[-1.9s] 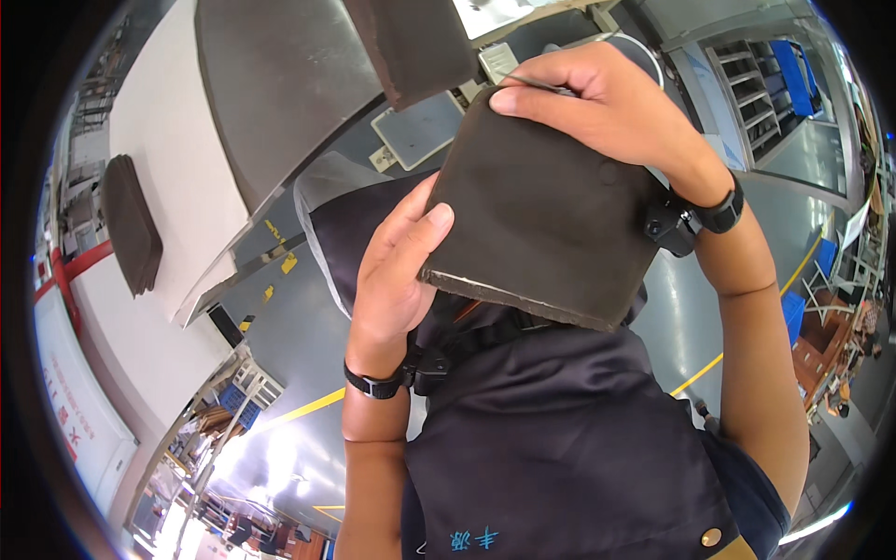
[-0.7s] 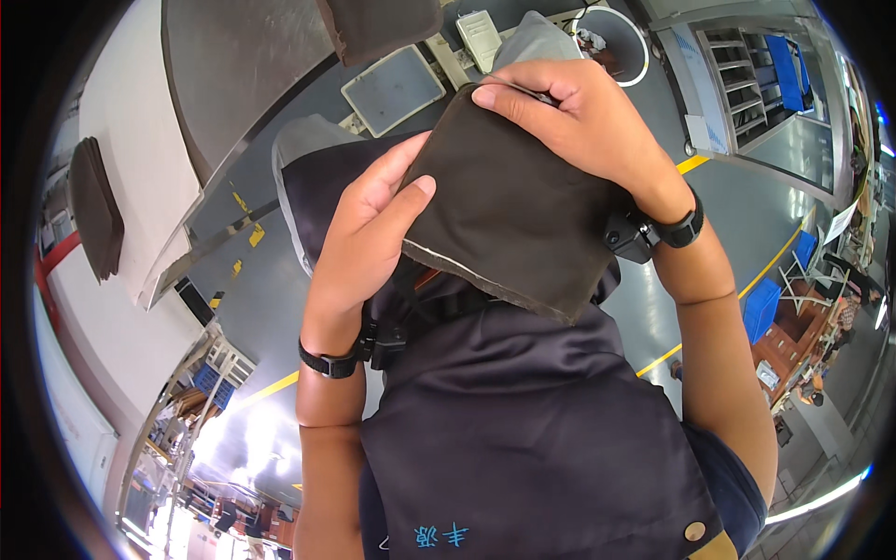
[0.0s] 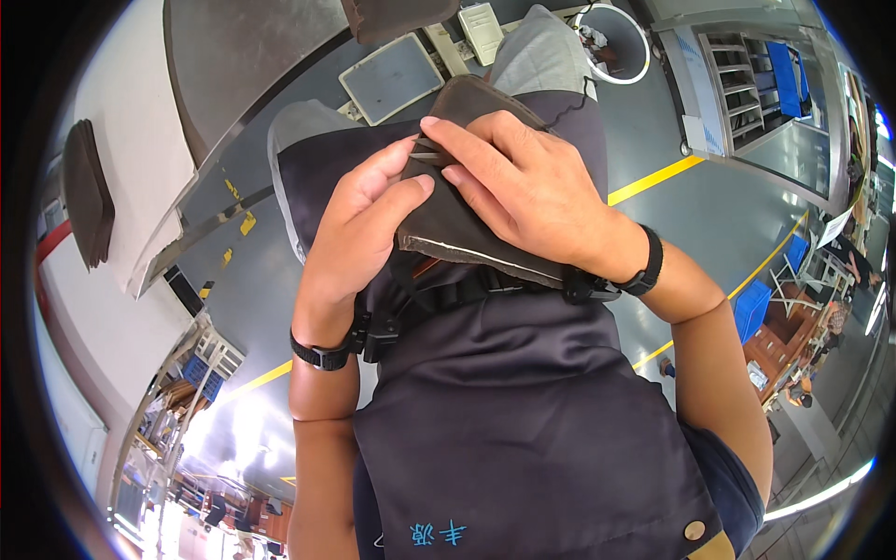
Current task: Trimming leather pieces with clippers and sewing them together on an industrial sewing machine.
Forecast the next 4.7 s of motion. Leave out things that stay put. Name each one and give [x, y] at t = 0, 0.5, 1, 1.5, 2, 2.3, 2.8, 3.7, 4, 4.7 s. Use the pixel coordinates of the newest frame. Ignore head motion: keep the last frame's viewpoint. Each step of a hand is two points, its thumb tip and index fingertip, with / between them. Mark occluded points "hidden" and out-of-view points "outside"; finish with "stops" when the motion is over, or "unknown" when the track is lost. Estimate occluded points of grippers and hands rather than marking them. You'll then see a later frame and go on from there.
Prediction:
dark brown leather panel: [469, 210] [472, 202] [490, 175] [491, 166] [493, 167] [494, 167] [496, 166] [487, 176] [495, 188] [475, 196]
metal thread clippers: [445, 154] [447, 159] [443, 160] [444, 148] [439, 157] [437, 158] [434, 160] [524, 86] [529, 87] [435, 126]
left hand: [422, 180]/[444, 139] [425, 176]/[445, 133] [442, 193]/[449, 139] [430, 190]/[441, 145] [423, 181]/[438, 144] [417, 174]/[439, 146] [416, 166]/[440, 142] [401, 165]/[415, 127] [424, 164]/[433, 123] [406, 151]/[417, 117]
right hand: [461, 173]/[438, 126] [469, 179]/[442, 135] [457, 180]/[438, 136] [454, 167]/[443, 123] [456, 177]/[437, 134] [452, 177]/[436, 134] [461, 184]/[433, 135] [496, 99]/[516, 50] [504, 97]/[519, 86] [454, 142]/[437, 105]

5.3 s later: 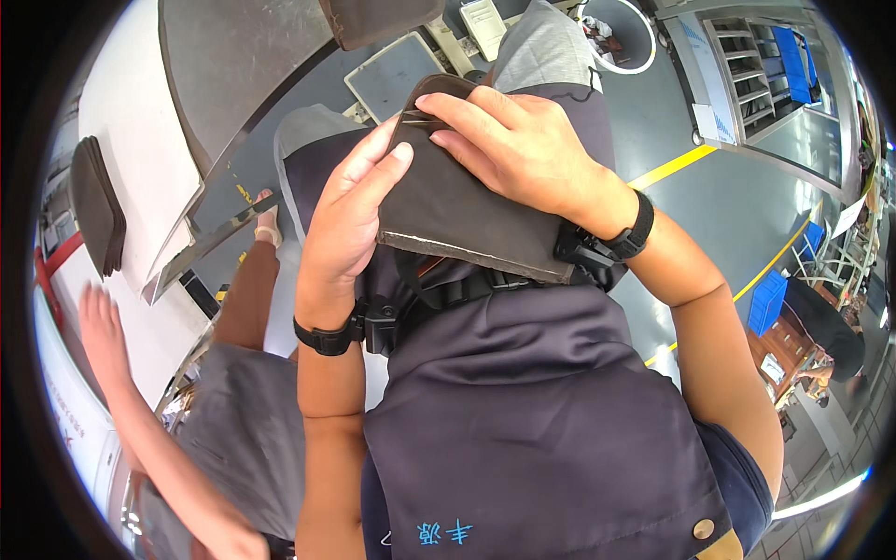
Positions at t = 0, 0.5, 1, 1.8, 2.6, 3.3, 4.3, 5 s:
metal thread clippers: [431, 122] [426, 124] [441, 127] [441, 136] [530, 65] [465, 105] [426, 120] [416, 113]
left hand: [402, 145]/[419, 115] [392, 142]/[417, 124] [417, 149]/[437, 134] [423, 157]/[436, 139] [389, 144]/[405, 125] [408, 135]/[423, 122] [389, 125]/[416, 124] [397, 121]/[420, 125]
right hand: [447, 137]/[435, 105] [437, 141]/[421, 106] [430, 143]/[440, 125] [424, 156]/[436, 140] [508, 68]/[504, 58] [461, 126]/[457, 90] [429, 139]/[424, 94] [426, 136]/[427, 94]

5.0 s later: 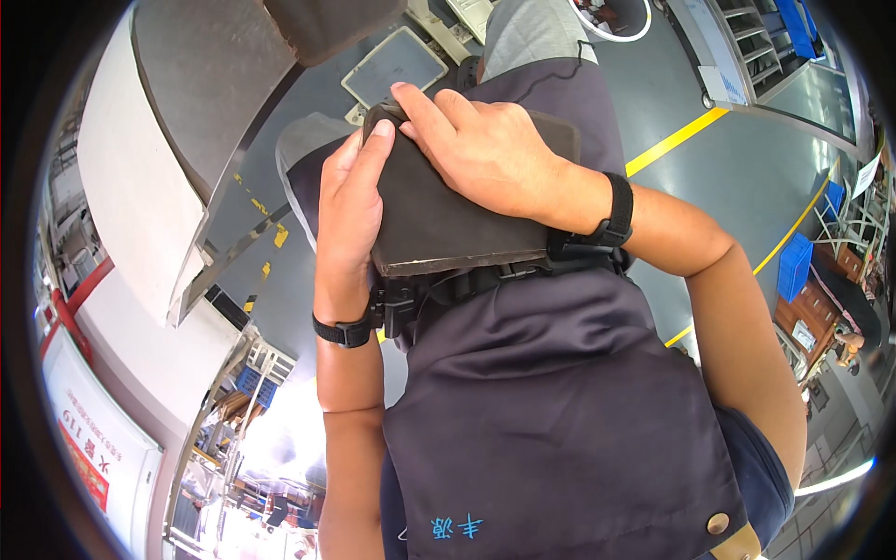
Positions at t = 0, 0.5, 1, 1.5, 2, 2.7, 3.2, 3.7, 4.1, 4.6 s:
dark brown leather panel: [462, 196] [480, 185] [489, 188] [492, 186] [494, 188] [501, 195] [520, 156] [503, 184] [491, 201] [491, 197]
metal thread clippers: [399, 115] [471, 49] [472, 100] [474, 100] [472, 102] [475, 113] [534, 64] [489, 90] [460, 108] [534, 40]
left hand: [380, 126]/[406, 125] [387, 128]/[414, 123] [370, 156]/[378, 150] [378, 181]/[372, 177] [385, 187]/[377, 185] [401, 179]/[401, 179] [322, 198]/[320, 199] [321, 163]/[270, 120] [382, 143]/[390, 120] [390, 166]/[400, 146]
right hand: [413, 135]/[406, 94] [446, 76]/[460, 43] [446, 122]/[453, 119] [448, 121]/[455, 120] [451, 123]/[457, 122] [454, 131]/[456, 128] [505, 81]/[510, 87] [466, 115]/[483, 122] [442, 138]/[455, 135] [513, 48]/[512, 62]

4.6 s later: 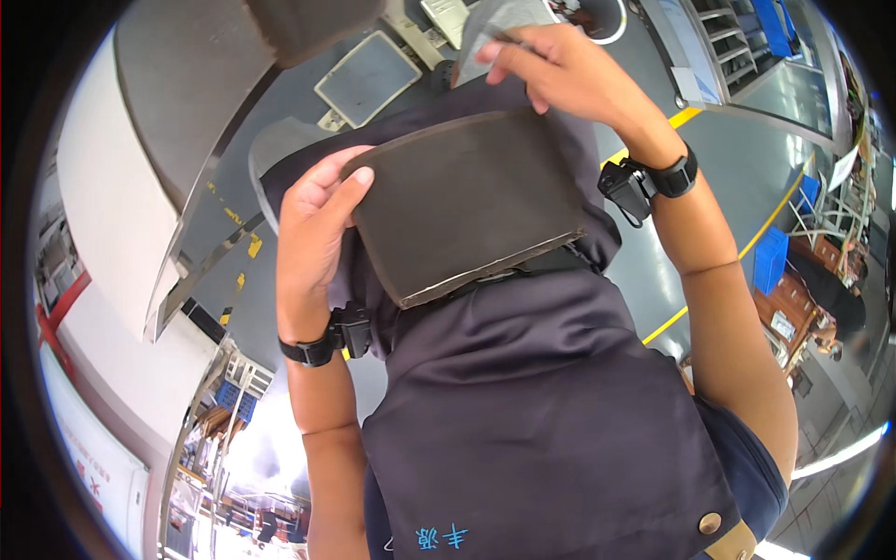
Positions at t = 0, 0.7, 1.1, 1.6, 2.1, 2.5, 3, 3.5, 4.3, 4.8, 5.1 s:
dark brown leather panel: [468, 200] [452, 193] [441, 185] [442, 173] [444, 167] [444, 163] [438, 165] [437, 176] [444, 169] [445, 167] [443, 176]
metal thread clippers: [512, 42] [462, 78] [420, 137] [417, 135] [413, 137] [410, 129] [428, 122] [447, 88] [413, 147] [412, 141] [436, 113]
left hand: [366, 170]/[375, 150] [388, 166]/[404, 137] [377, 159]/[395, 133] [378, 149]/[396, 124] [389, 155]/[396, 126] [386, 145]/[402, 124] [386, 136]/[409, 126] [387, 152]/[404, 146] [393, 172]/[412, 149] [383, 162]/[412, 144] [384, 149]/[418, 140]
right hand: [492, 51]/[489, 65] [475, 93]/[457, 63] [431, 158]/[410, 112] [425, 156]/[403, 111] [426, 152]/[401, 110] [421, 149]/[399, 109] [414, 141]/[401, 92] [429, 111]/[422, 66] [415, 163]/[393, 127] [413, 160]/[398, 125] [419, 133]/[414, 88]

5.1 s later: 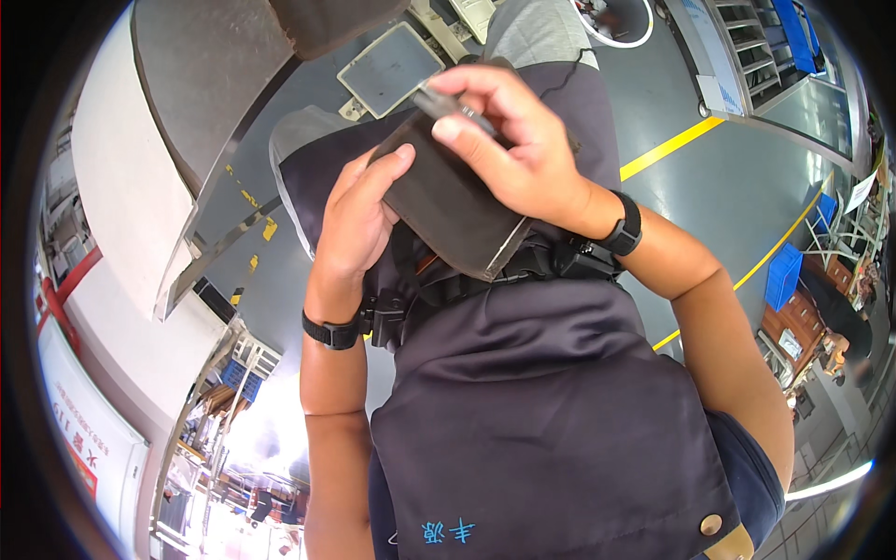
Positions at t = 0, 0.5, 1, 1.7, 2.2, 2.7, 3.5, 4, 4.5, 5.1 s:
dark brown leather panel: [462, 175] [463, 168] [479, 149] [510, 151] [524, 157] [477, 155] [475, 157] [478, 154] [476, 160] [465, 167]
metal thread clippers: [456, 112] [478, 110] [672, 3] [627, 34] [610, 58] [475, 95] [459, 98] [458, 89] [457, 83] [441, 111]
left hand: [403, 145]/[438, 137] [416, 171]/[433, 150] [413, 174]/[415, 125] [438, 138]/[446, 114] [478, 138]/[492, 104] [428, 165]/[430, 93] [420, 170]/[428, 95] [422, 164]/[433, 92] [431, 131]/[451, 103] [423, 138]/[422, 93]
right hand: [439, 131]/[436, 86] [455, 121]/[440, 113] outside [613, 31]/[609, 27] [588, 57]/[585, 49] [469, 121]/[457, 69] [474, 114]/[455, 72] [472, 110]/[457, 70] [453, 112]/[443, 65] [450, 129]/[436, 94]

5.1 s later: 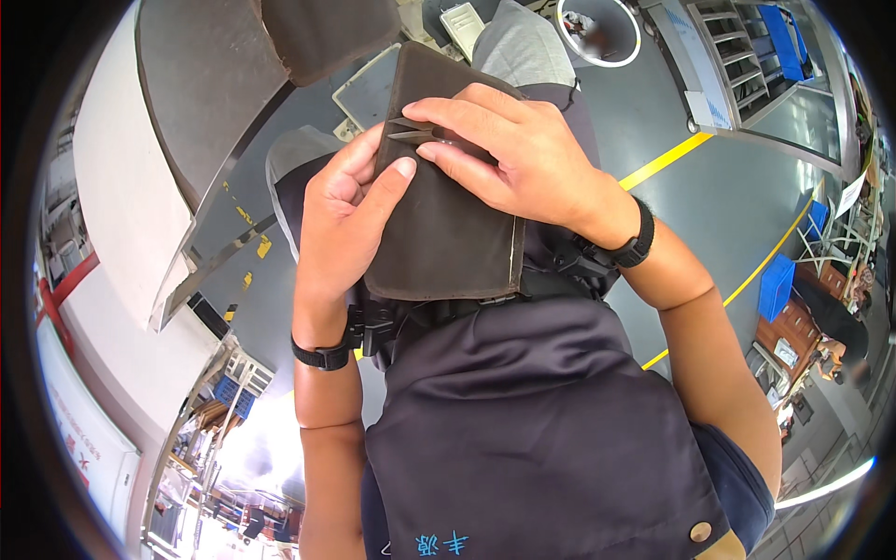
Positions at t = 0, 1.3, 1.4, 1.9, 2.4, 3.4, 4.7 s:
dark brown leather panel: [451, 189] [465, 195] stops
metal thread clippers: [428, 136] [449, 148] [446, 146] [453, 98] [446, 162] [450, 142] [434, 163]
left hand: [411, 161]/[411, 117] [435, 196]/[441, 147] [435, 194]/[438, 145] [437, 194]/[442, 145] [443, 197]/[446, 148] [438, 204]/[443, 155] [440, 190]/[446, 162]
right hand: [436, 153]/[423, 119] [445, 163]/[433, 131] [443, 163]/[430, 131] [460, 120]/[451, 93] [449, 154]/[432, 134] [452, 155]/[436, 118] [447, 174]/[438, 154]

